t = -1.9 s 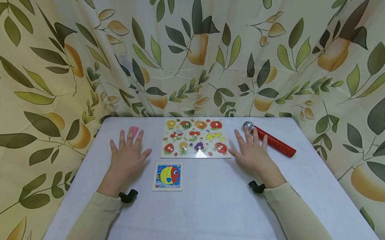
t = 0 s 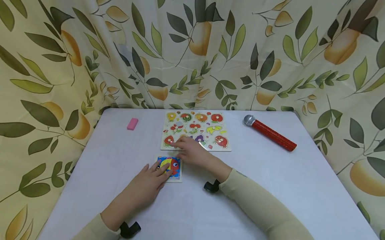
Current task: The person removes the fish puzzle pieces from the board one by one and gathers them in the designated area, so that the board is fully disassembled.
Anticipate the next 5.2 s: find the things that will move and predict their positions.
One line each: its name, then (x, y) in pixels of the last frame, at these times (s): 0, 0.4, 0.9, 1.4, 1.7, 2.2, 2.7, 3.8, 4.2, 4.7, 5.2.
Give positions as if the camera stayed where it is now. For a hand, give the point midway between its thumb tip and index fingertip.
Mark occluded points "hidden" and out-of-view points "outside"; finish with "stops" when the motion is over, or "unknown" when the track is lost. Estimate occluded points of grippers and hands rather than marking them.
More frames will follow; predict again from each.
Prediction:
blue corner puzzle piece with yellow patch: (161, 160) (161, 160) (161, 160) (161, 160) (161, 160) (161, 160) (161, 161) (161, 159) (163, 156) (178, 154) (192, 160)
right hand: (180, 151) (170, 157) (170, 160) (168, 161) (169, 160) (169, 160) (170, 159) (168, 156) (171, 152) (185, 149) (197, 155)

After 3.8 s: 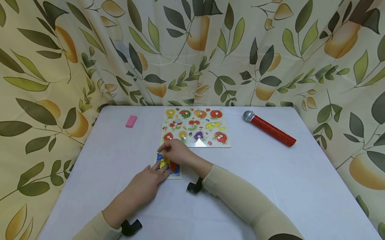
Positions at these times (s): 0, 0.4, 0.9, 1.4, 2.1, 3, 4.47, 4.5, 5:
blue corner puzzle piece with yellow patch: (161, 157) (162, 154) (178, 152) (191, 157) stops
right hand: (167, 153) (170, 149) (184, 147) (197, 152) (198, 154) (188, 152) (172, 158) stops

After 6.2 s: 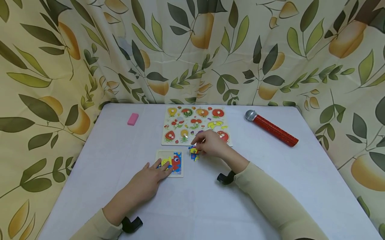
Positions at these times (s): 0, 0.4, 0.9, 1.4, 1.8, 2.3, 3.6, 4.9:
yellow, blue and red edge puzzle piece: (194, 151) (207, 154) (211, 157) (211, 157) hidden hidden hidden (212, 157)
blue corner puzzle piece with red patch: (177, 156) (177, 156) (177, 156) (177, 156) (177, 156) (178, 156) (177, 155) (220, 152)
left hand: (175, 175) (175, 175) (175, 175) (175, 175) (176, 175) (176, 171) (185, 178) (185, 178)
right hand: (200, 146) (213, 151) (217, 154) (216, 153) (197, 152) (183, 158) (182, 155) (226, 150)

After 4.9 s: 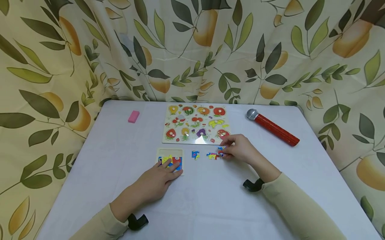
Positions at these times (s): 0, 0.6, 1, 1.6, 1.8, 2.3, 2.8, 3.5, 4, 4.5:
blue corner puzzle piece with red patch: (221, 151) (230, 156) stops
red fish-face puzzle piece: (177, 161) (177, 161) (177, 161) (177, 161) (177, 161) (177, 161) (177, 161) (176, 161) (182, 160) (218, 164)
right hand: (227, 149) (236, 154) (237, 154) (233, 153) (223, 151) (193, 156) (183, 161) (184, 158) (189, 157) (222, 162)

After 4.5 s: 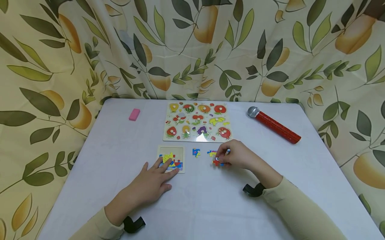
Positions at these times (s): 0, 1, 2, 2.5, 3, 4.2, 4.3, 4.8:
red fish-face puzzle piece: (218, 162) (233, 166) stops
right hand: (223, 160) (238, 165) (213, 153) (180, 155) (177, 158) stops

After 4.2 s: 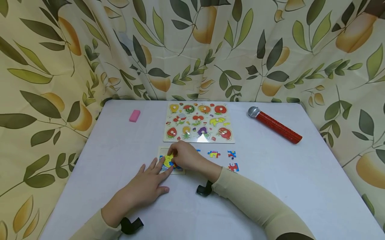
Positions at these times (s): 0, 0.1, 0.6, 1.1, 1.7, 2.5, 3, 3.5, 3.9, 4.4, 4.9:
yellow fish-body puzzle piece with blue fin: (170, 161) (171, 161) (170, 160) (172, 157) (202, 151) (214, 168) stops
right hand: (177, 158) (177, 158) (176, 157) (179, 152) (209, 147) (220, 163) (220, 164) (219, 162) (202, 156) (174, 153) (170, 157)

